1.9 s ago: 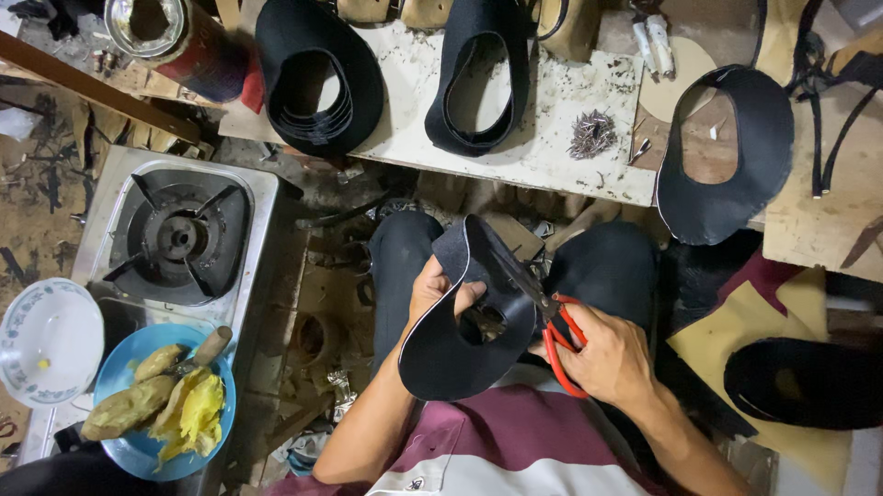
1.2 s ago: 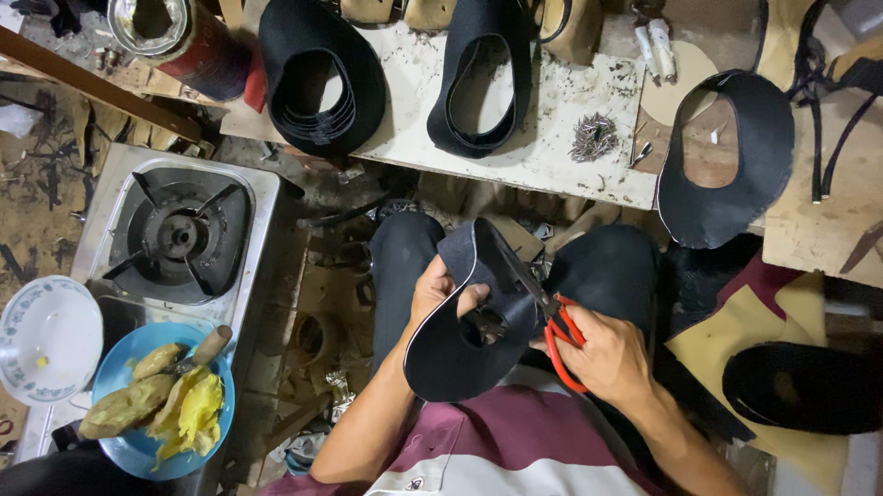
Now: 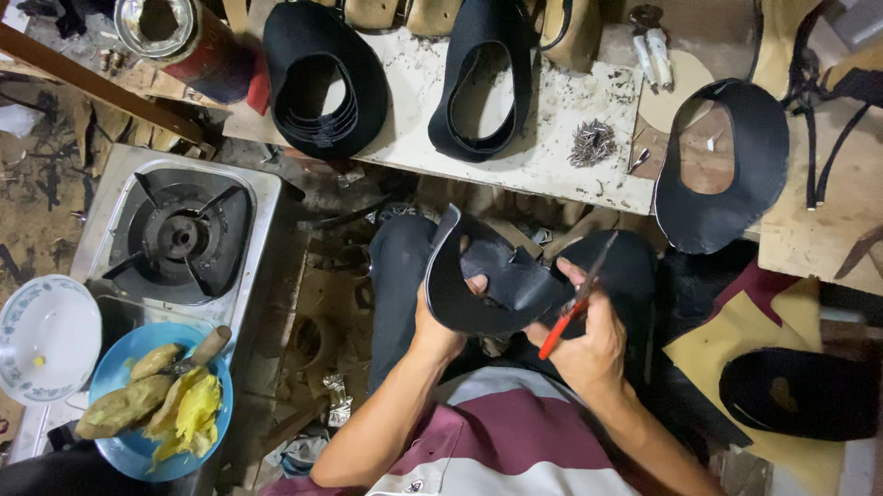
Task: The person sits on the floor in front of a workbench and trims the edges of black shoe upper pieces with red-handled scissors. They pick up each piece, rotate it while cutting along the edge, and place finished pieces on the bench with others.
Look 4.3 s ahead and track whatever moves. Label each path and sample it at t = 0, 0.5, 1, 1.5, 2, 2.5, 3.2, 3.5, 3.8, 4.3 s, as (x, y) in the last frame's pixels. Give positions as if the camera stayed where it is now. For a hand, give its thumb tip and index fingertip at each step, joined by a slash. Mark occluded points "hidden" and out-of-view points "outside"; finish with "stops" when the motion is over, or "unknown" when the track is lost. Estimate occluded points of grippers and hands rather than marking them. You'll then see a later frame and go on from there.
red-handled scissors: (579, 298) (552, 328) (610, 245) (556, 275) (557, 312) (562, 312) (554, 312) stops
black shoe upper: (490, 280) (463, 324) (432, 282) (470, 331) (430, 311) (436, 310) (463, 313) (463, 315) (449, 317) (445, 319)
left hand: (477, 289)/(464, 257) (463, 283)/(474, 291) (495, 292)/(489, 277) (493, 302)/(496, 265) (470, 271)/(465, 248) (469, 275)/(467, 245) (480, 281)/(471, 246) stops
right hand: (531, 320)/(573, 274) (544, 359)/(539, 316) (554, 277)/(576, 248) (533, 314)/(551, 295) (542, 350)/(569, 321) (552, 350)/(585, 317) (549, 344)/(578, 313) (546, 347)/(576, 314) (543, 350)/(576, 319) (541, 345)/(573, 310)

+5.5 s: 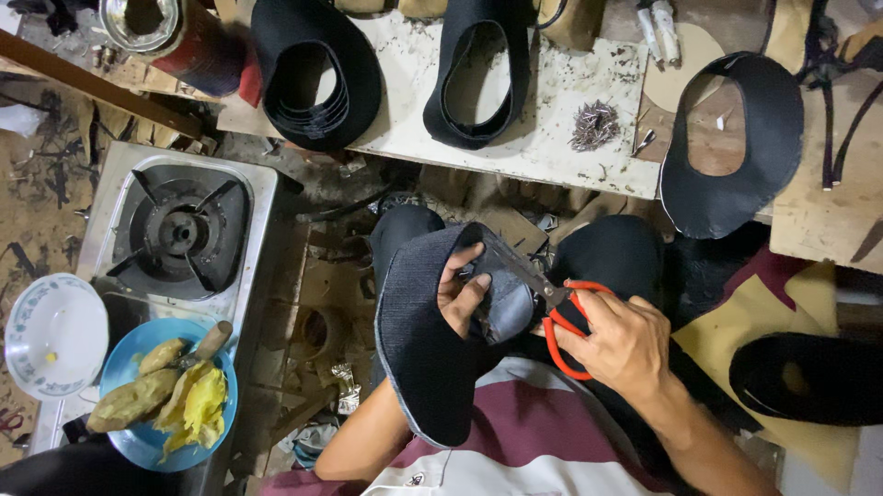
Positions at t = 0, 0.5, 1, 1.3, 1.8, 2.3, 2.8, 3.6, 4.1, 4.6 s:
red-handled scissors: (555, 296) (557, 303) (550, 300) (548, 295) (549, 297) (548, 297) (548, 295) (545, 293) (571, 282) (619, 276)
black shoe upper: (441, 325) (431, 309) (430, 311) (436, 314) (430, 310) (426, 311) (426, 311) (445, 318) (423, 308) (554, 266)
left hand: (482, 283)/(480, 252) (477, 270)/(471, 242) (477, 266)/(474, 238) (483, 269)/(478, 241) (476, 265)/(471, 237) (472, 268)/(465, 241) (475, 267)/(470, 240) (482, 274)/(478, 248) (484, 273)/(475, 242) (410, 245)/(413, 233)
right hand: (545, 332)/(575, 292) (546, 342)/(579, 305) (536, 337)/(569, 303) (536, 335)/(570, 303) (536, 333)/(571, 304) (533, 333)/(562, 310) (536, 328)/(565, 301) (539, 328)/(565, 301) (550, 307)/(551, 292) (601, 264)/(623, 275)

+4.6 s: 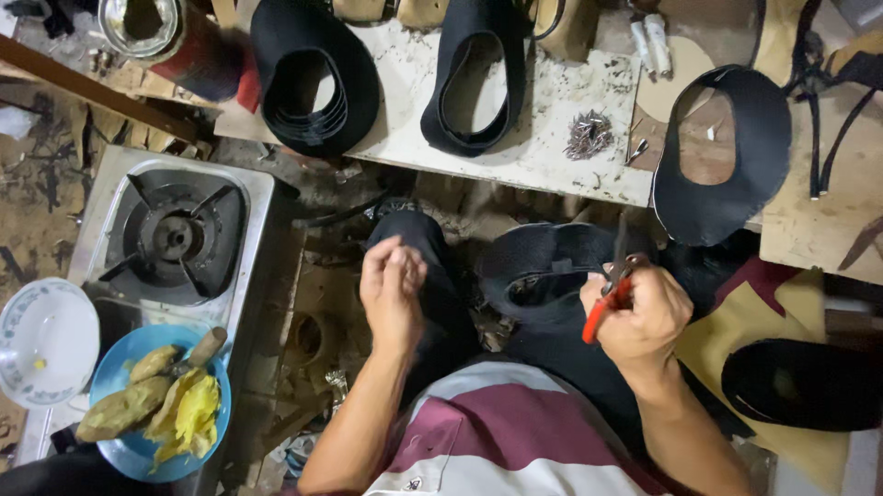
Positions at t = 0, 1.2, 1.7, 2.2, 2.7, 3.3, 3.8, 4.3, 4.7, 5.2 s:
red-handled scissors: (614, 282) (550, 307) (579, 319) (580, 317) (579, 319) (581, 312) (587, 263) (537, 294) (554, 291) (604, 266)
black shoe upper: (549, 273) (485, 263) (482, 254) (479, 251) (474, 246) (476, 245) (546, 260) (565, 272) (562, 280) (539, 278)
left hand: (407, 251)/(410, 239) (470, 274)/(475, 259) (476, 262)/(478, 254) (474, 258)/(476, 249) (471, 255)/(471, 246) (475, 260)/(477, 251) (507, 285)/(505, 273) (501, 298)/(500, 291) (505, 298)/(504, 287) (496, 290)/(486, 278)
right hand: (596, 271)/(617, 281) (536, 345)/(556, 314) (565, 354)/(602, 315) (568, 353)/(602, 312) (568, 357)/(599, 318) (568, 349)/(600, 323) (547, 299)/(572, 283) (521, 312)/(543, 304) (525, 311)/(546, 293) (553, 300)/(573, 275)

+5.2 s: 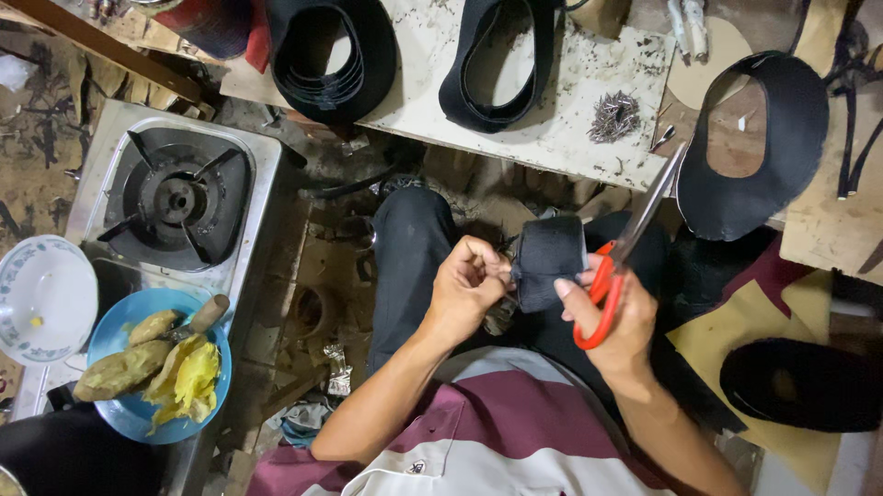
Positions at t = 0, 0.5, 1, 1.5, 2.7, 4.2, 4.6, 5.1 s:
red-handled scissors: (617, 256) (602, 240) (587, 293) (589, 290) (619, 270) (549, 297) (547, 297) (562, 289)
black shoe upper: (549, 265) (537, 275) (519, 234) (515, 232) (523, 262) (331, 33) stops
black shoe upper: (497, 55) (497, 55) (497, 55) (497, 55) (497, 55) (497, 55) (497, 55) (445, 146)
left hand: (504, 274)/(495, 262) (508, 273)/(512, 261) (498, 235)/(503, 218) (508, 240)/(516, 219) (506, 262)/(504, 238) (361, 125)/(345, 69) (482, 173)/(490, 117) (450, 175)/(449, 166)
right hand: (562, 288)/(584, 263) (564, 284)/(574, 256) (573, 331)/(613, 291) (579, 331)/(619, 293) (591, 293)/(600, 267) (531, 330)/(539, 308) (527, 330)/(539, 308) (539, 316)/(547, 296)

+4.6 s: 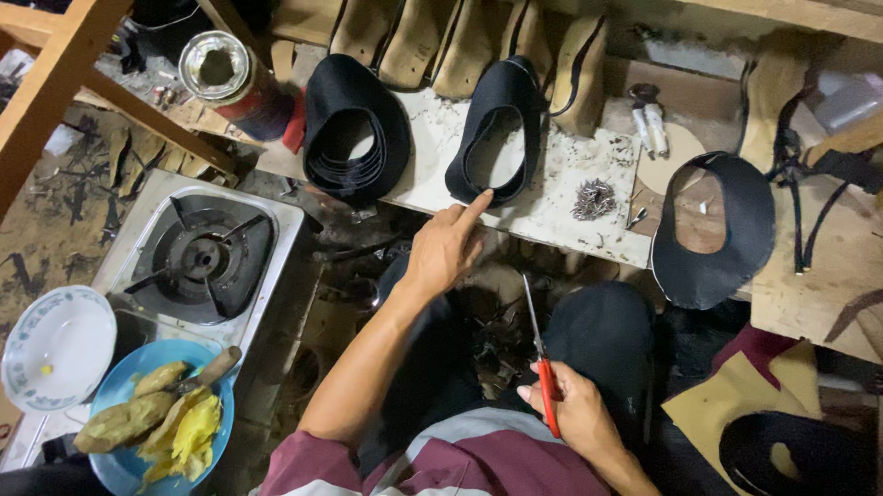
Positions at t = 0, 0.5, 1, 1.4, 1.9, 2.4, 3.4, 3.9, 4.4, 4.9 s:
red-handled scissors: (542, 358) (556, 351) (556, 312) (563, 303) (560, 350) (559, 352) (547, 354) (536, 354) (537, 356) (557, 332)
black shoe upper: (497, 132) (448, 216) (513, 347) (497, 326) (475, 310) (454, 300) (474, 313) (480, 321) (486, 323) (506, 356)
left hand: (480, 240)/(488, 193) (452, 240)/(450, 233) (491, 311)/(499, 295) (505, 347)/(506, 300) (489, 312)/(478, 265) (477, 308)/(470, 261) (490, 314)/(478, 271) (492, 322)/(479, 275) (489, 323)/(480, 276) (491, 319)/(489, 299)
right hand: (523, 391)/(534, 369) (535, 378)/(543, 358) (528, 351)/(539, 324) (533, 338)/(548, 311) (546, 390)/(572, 351) (553, 393)/(570, 349) (531, 396)/(563, 349) (525, 385)/(544, 348) (533, 378)/(542, 365) (541, 368)/(538, 351)

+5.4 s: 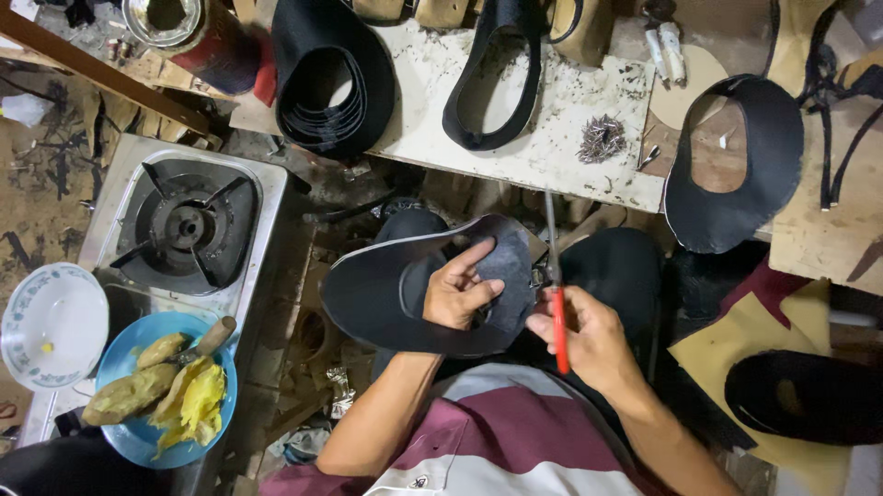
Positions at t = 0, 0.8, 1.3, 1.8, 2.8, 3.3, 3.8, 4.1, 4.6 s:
red-handled scissors: (557, 287) (570, 319) (561, 314) (565, 315) (570, 314) (577, 301) (588, 308) (589, 308) (560, 319)
black shoe upper: (430, 287) (472, 319) (472, 323) (474, 321) (454, 291) (464, 302) (445, 311) (445, 308) (456, 298)
left hand: (502, 286)/(496, 243) (474, 279)/(468, 252) (482, 285)/(479, 265) (482, 287)/(484, 261) (489, 293)/(480, 233) (490, 301)/(496, 241) (475, 314)/(493, 258) (477, 310)/(486, 251) (476, 278)/(462, 227)
right hand: (535, 321)/(544, 300) (557, 352)/(582, 321) (554, 350)/(578, 318) (553, 349)/(576, 318) (558, 347)/(586, 326) (568, 339)/(602, 302) (583, 353)/(604, 309) (592, 351)/(612, 307) (542, 356)/(575, 326)

